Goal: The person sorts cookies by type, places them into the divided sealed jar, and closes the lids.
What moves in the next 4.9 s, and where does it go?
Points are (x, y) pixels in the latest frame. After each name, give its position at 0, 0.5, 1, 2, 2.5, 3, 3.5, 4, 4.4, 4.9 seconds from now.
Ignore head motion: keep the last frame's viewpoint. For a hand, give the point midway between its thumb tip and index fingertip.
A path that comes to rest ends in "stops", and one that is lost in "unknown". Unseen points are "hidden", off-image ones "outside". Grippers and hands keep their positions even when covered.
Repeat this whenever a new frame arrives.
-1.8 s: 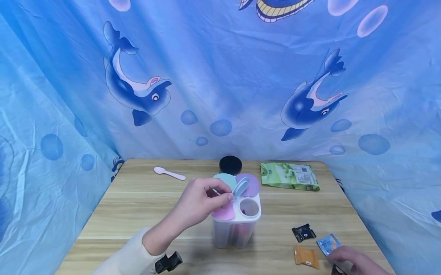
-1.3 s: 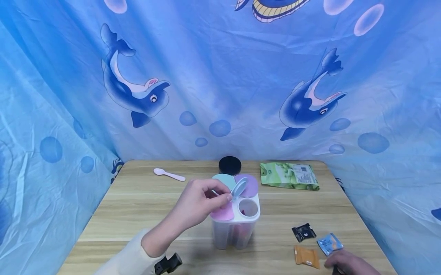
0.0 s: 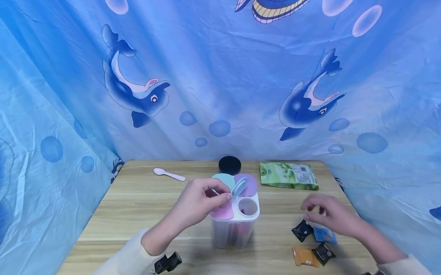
left hand: (226, 198) (226, 198) (226, 198) (209, 195) stops
right hand: (300, 215) (253, 184) (245, 184) (255, 212) (249, 191) stops

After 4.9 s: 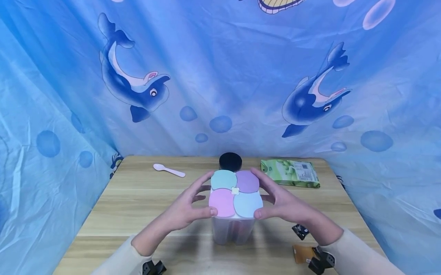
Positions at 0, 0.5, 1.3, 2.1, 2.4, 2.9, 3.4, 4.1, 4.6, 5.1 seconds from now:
left hand: (211, 191) (209, 191) (210, 192) (206, 188) (199, 180) (202, 184) (192, 197) (194, 212) (195, 186) (200, 183)
right hand: (250, 190) (250, 188) (252, 188) (254, 186) (264, 204) (259, 229) (263, 210) (260, 190) (267, 209) (262, 230)

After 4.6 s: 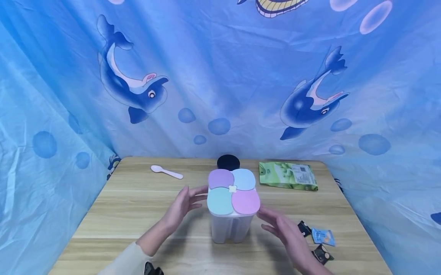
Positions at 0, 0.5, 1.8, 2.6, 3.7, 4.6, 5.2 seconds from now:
left hand: (193, 188) (198, 185) (193, 219) (205, 184) (211, 188) (210, 189) (214, 183)
right hand: (264, 212) (259, 233) (258, 195) (256, 200) (251, 204) (246, 178) (245, 176)

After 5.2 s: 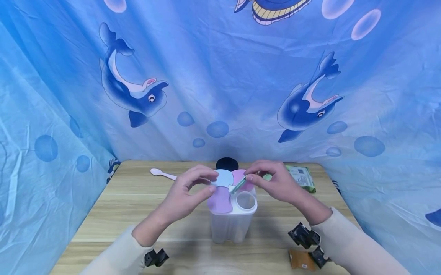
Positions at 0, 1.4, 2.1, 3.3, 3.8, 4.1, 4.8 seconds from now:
black cookie packet: (298, 234) (298, 234) (298, 234) (296, 232) (295, 232) (291, 215) (250, 192)
left hand: (212, 184) (228, 193) stops
right hand: (243, 178) (256, 178) (295, 217) (294, 233) (294, 232) (292, 214) (257, 190)

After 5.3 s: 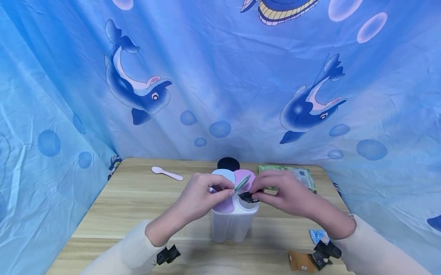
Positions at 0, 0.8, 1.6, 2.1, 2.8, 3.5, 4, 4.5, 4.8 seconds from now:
blue cookie packet: (320, 236) (320, 236) (320, 236) (320, 236) (322, 238) (320, 237) (322, 235) (314, 210) (299, 195)
right hand: (248, 197) (240, 205) (278, 194) (313, 215) (321, 231) (317, 236) (319, 235) (310, 209) (296, 195)

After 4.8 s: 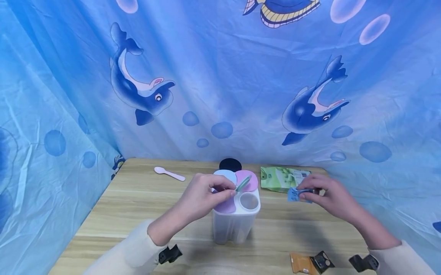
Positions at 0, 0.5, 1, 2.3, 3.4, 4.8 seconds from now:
blue cookie packet: (300, 195) (269, 193) (255, 201) hidden hidden hidden
right hand: (297, 196) (265, 193) (250, 201) (265, 199) (323, 241) (318, 255)

